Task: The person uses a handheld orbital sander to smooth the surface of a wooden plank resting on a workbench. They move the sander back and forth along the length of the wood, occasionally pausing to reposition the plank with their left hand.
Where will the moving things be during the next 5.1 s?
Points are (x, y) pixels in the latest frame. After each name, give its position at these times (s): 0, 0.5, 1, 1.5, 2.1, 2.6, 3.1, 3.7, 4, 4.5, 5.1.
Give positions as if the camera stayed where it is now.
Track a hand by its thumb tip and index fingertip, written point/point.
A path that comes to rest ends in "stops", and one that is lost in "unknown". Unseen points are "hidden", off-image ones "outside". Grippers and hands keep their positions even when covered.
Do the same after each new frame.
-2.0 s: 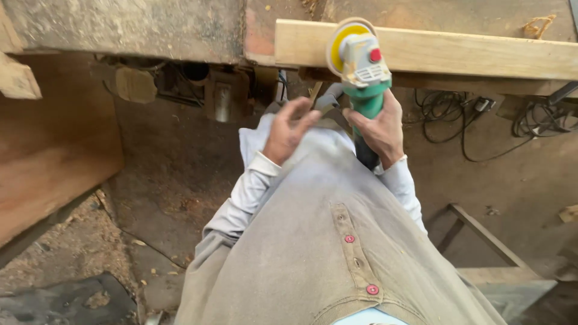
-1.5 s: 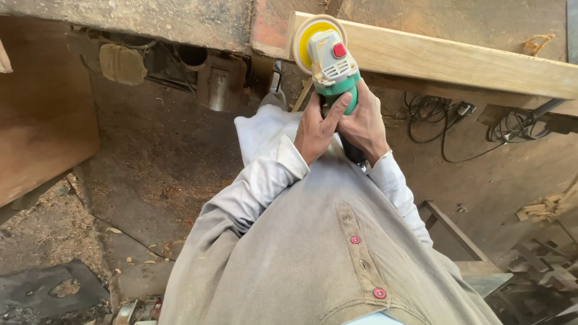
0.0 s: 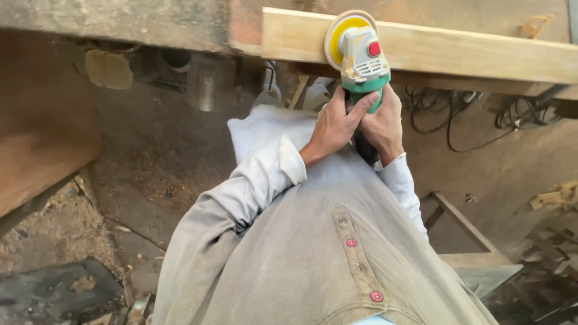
green and white sander with yellow disc: (365, 75) (300, 68) (360, 76) (438, 81) (503, 88) (539, 92) (572, 95) (531, 102) (485, 95) (405, 86) (298, 76)
left hand: (378, 89)/(358, 89) (315, 74)/(306, 70) (377, 91)/(357, 86) (463, 95)/(427, 94) (531, 103)/(485, 99) (566, 109)/(516, 104) outside/(546, 106) (552, 119)/(507, 114) (505, 112)/(463, 109) (424, 104)/(396, 98) (315, 90)/(308, 81)
right hand: (348, 99)/(367, 91) (296, 88)/(309, 81) (351, 95)/(363, 88) (428, 97)/(433, 92) (494, 99)/(494, 97) (528, 104)/(527, 103) (542, 110)/(552, 98) (506, 113)/(514, 110) (476, 107)/(477, 106) (400, 101)/(403, 100) (301, 103)/(316, 86)

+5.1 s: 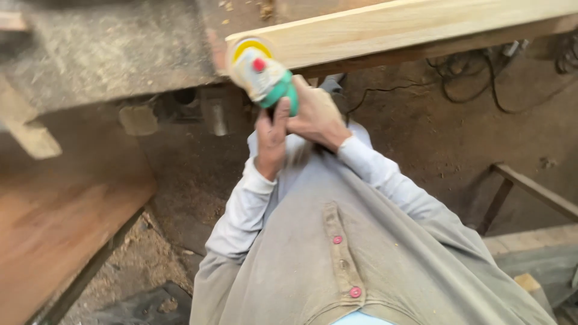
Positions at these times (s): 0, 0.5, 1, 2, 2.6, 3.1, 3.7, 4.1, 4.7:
green and white sander with yellow disc: (269, 88) (345, 67) (447, 49) (565, 30) outside (498, 39) (391, 55) (334, 73) (457, 53)
left hand: (286, 97)/(282, 89) (368, 77)/(356, 73) (471, 65)/(444, 59) outside/(543, 52) outside/(559, 48) (527, 55)/(481, 62) (408, 76)/(386, 73) (357, 83)/(346, 80) (483, 70)/(448, 67)
right hand: (279, 112)/(290, 92) (343, 94)/(354, 76) (448, 73)/(448, 52) (554, 57)/(551, 36) (552, 52)/(564, 35) (484, 65)/(483, 48) (391, 84)/(390, 62) (336, 99)/(348, 84) (453, 76)/(451, 53)

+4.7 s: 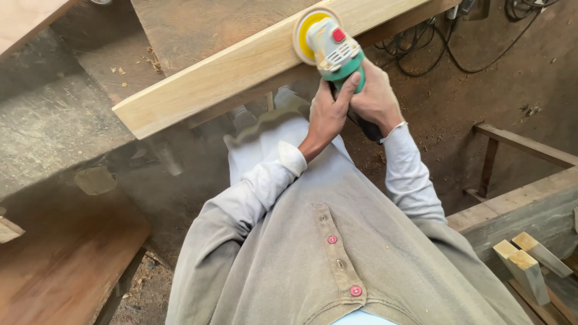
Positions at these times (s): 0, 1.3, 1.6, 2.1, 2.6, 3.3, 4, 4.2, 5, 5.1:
green and white sander with yellow disc: (340, 61) (432, 108) (422, 109) (330, 97) (190, 111) (158, 121) (222, 93) (246, 82) (173, 103) (158, 111)
long pale wooden plank with slot: (280, 49) outside (284, 10) (289, 16) (276, 27) stops
left hand: (356, 77)/(342, 73) (244, 35)/outside (250, 48)/outside (192, 114)/(139, 95) (195, 144)/(203, 123) (166, 136)/(179, 124) (224, 109)/(233, 107) (243, 99)/(250, 100) (175, 120)/(191, 115) (157, 130)/(179, 119)
right hand: (344, 82)/(338, 60) (410, 121)/(415, 120) (398, 126)/(405, 124) (308, 125)/(322, 114) (192, 144)/(198, 119) (167, 142)/(174, 130) (229, 114)/(235, 102) (253, 106)/(261, 93) (178, 123)/(187, 112) (166, 132)/(167, 110)

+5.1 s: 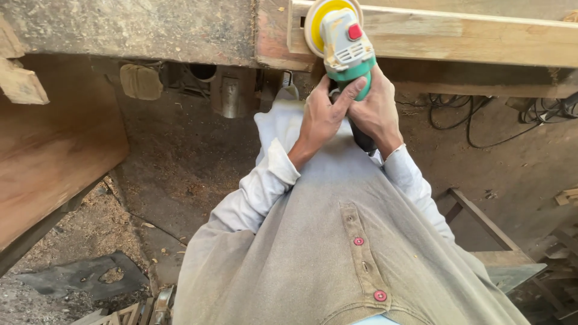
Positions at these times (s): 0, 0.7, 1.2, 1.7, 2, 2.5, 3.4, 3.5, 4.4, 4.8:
green and white sander with yellow disc: (350, 60) (370, 62) (446, 72) (504, 76) (530, 77) (568, 84) (406, 68) (392, 66) (476, 76) (521, 79)
left hand: (362, 81)/(349, 76) (385, 85)/(371, 74) (469, 88)/(433, 84) (530, 96)/(492, 92) (564, 97)/(518, 93) outside/(541, 103) (423, 85)/(395, 78) (409, 84)/(384, 76) (494, 96)/(469, 86) (545, 100)/(510, 91)
right hand: (344, 84)/(350, 63) (364, 87)/(372, 55) (438, 85)/(444, 79) (489, 97)/(492, 74) (507, 100)/(512, 86) (523, 102)/(536, 92) (400, 83)/(406, 76) (384, 87)/(393, 75) (471, 99)/(473, 73) (514, 101)/(516, 73)

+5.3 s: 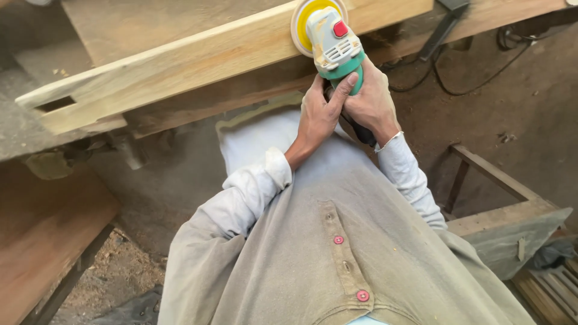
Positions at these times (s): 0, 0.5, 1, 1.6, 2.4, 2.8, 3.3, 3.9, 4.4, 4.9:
green and white sander with yellow disc: (339, 58) (397, 41) (429, 28) (314, 58) (163, 103) (143, 121) (233, 95) (319, 68) (391, 45) (413, 35)
left hand: (353, 78)/(344, 73) (413, 59)/(391, 65) (445, 48)/(417, 56) (327, 76)/(314, 74) (174, 117)/(182, 107) (155, 131)/(164, 123) (248, 111)/(247, 99) (333, 85)/(320, 80) (407, 64)/(385, 71) (428, 55)/(403, 61)
right hand: (343, 80)/(340, 52) (384, 71)/(390, 52) (403, 59)/(415, 37) (313, 75)/(318, 71) (166, 129)/(180, 114) (161, 147)/(174, 124) (231, 117)/(237, 98) (317, 87)/(321, 76) (380, 72)/(384, 52) (390, 69)/(400, 46)

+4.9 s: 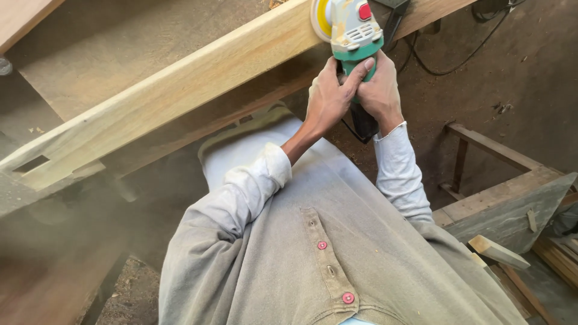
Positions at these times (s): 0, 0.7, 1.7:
green and white sander with yellow disc: (357, 42) (367, 31) (338, 42)
left hand: (368, 62)/(353, 67) (380, 52)/(361, 64) (345, 68)/(335, 73)
right hand: (344, 75)/(350, 52) (350, 65)/(359, 41) (327, 73)/(334, 55)

